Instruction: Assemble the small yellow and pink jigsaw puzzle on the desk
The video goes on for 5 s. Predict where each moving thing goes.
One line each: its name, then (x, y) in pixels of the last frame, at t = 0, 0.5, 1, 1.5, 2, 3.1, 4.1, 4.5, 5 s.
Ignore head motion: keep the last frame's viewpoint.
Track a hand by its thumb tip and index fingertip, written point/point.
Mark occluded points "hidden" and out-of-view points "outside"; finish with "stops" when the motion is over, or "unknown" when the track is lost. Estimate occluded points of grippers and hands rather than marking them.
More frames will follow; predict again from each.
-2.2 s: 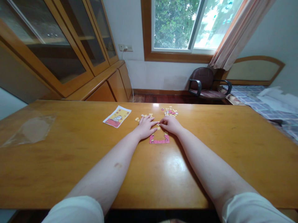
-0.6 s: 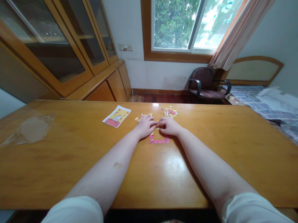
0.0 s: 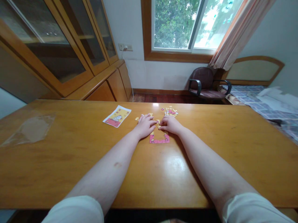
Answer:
left hand: (155, 126)/(158, 123) (156, 127)/(157, 123) (155, 127)/(158, 123) (150, 120)/(153, 118) (149, 120)/(151, 116) (154, 124)/(155, 121) (132, 113)/(134, 111) (141, 120)/(140, 119) (142, 121)/(142, 121)
right hand: (159, 129)/(160, 126) (158, 126)/(161, 124) (160, 124)/(158, 124) (163, 123)/(160, 123) stops

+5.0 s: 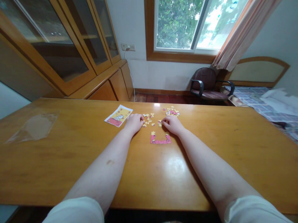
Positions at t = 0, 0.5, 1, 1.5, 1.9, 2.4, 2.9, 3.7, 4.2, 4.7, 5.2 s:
yellow puzzle piece: (142, 120) (148, 117) (158, 121) stops
left hand: (143, 121)/(143, 121) (148, 116)/(148, 115) (159, 120)/(156, 121) (150, 117)/(150, 116) (147, 119)/(148, 116) (140, 117)/(142, 115) (153, 124)/(159, 123) (155, 126)/(160, 125) (153, 126)/(160, 126) (160, 132)/(162, 132) (163, 143)/(167, 141)

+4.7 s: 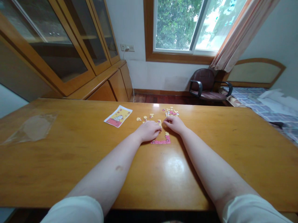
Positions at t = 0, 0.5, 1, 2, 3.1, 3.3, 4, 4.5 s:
pink U-shaped assembled puzzle section: (161, 142) (160, 142) (158, 141) (155, 141) stops
left hand: (159, 132)/(162, 133) (163, 143)/(166, 141) (161, 141)/(162, 140) (142, 117)/(143, 117) (135, 117)/(139, 113) (138, 119)/(141, 116) (136, 120)/(141, 117) (139, 119)/(143, 117)

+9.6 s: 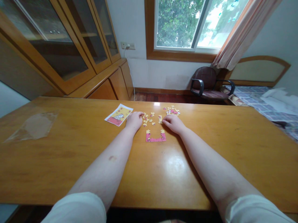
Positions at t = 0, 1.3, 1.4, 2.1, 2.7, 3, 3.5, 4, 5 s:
left hand: (140, 117)/(144, 115) (143, 117)/(145, 115) (143, 117)/(145, 116) (137, 115)/(141, 112) (138, 115)/(141, 111) (151, 120)/(152, 116) (151, 120)/(152, 120) stops

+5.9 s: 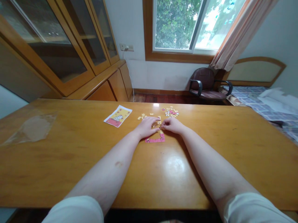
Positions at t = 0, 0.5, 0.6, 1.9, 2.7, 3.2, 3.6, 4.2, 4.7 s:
left hand: (159, 129)/(161, 122) (154, 131)/(161, 134) (154, 131)/(161, 134) (146, 119)/(150, 118) (135, 113)/(138, 113) (140, 117)/(141, 115) (141, 117)/(143, 113) (144, 118)/(146, 115) (138, 118)/(142, 115)
right hand: (162, 127)/(162, 128) (163, 128)/(163, 130) (163, 129)/(163, 130) (161, 123)/(157, 122) (161, 122)/(159, 123) stops

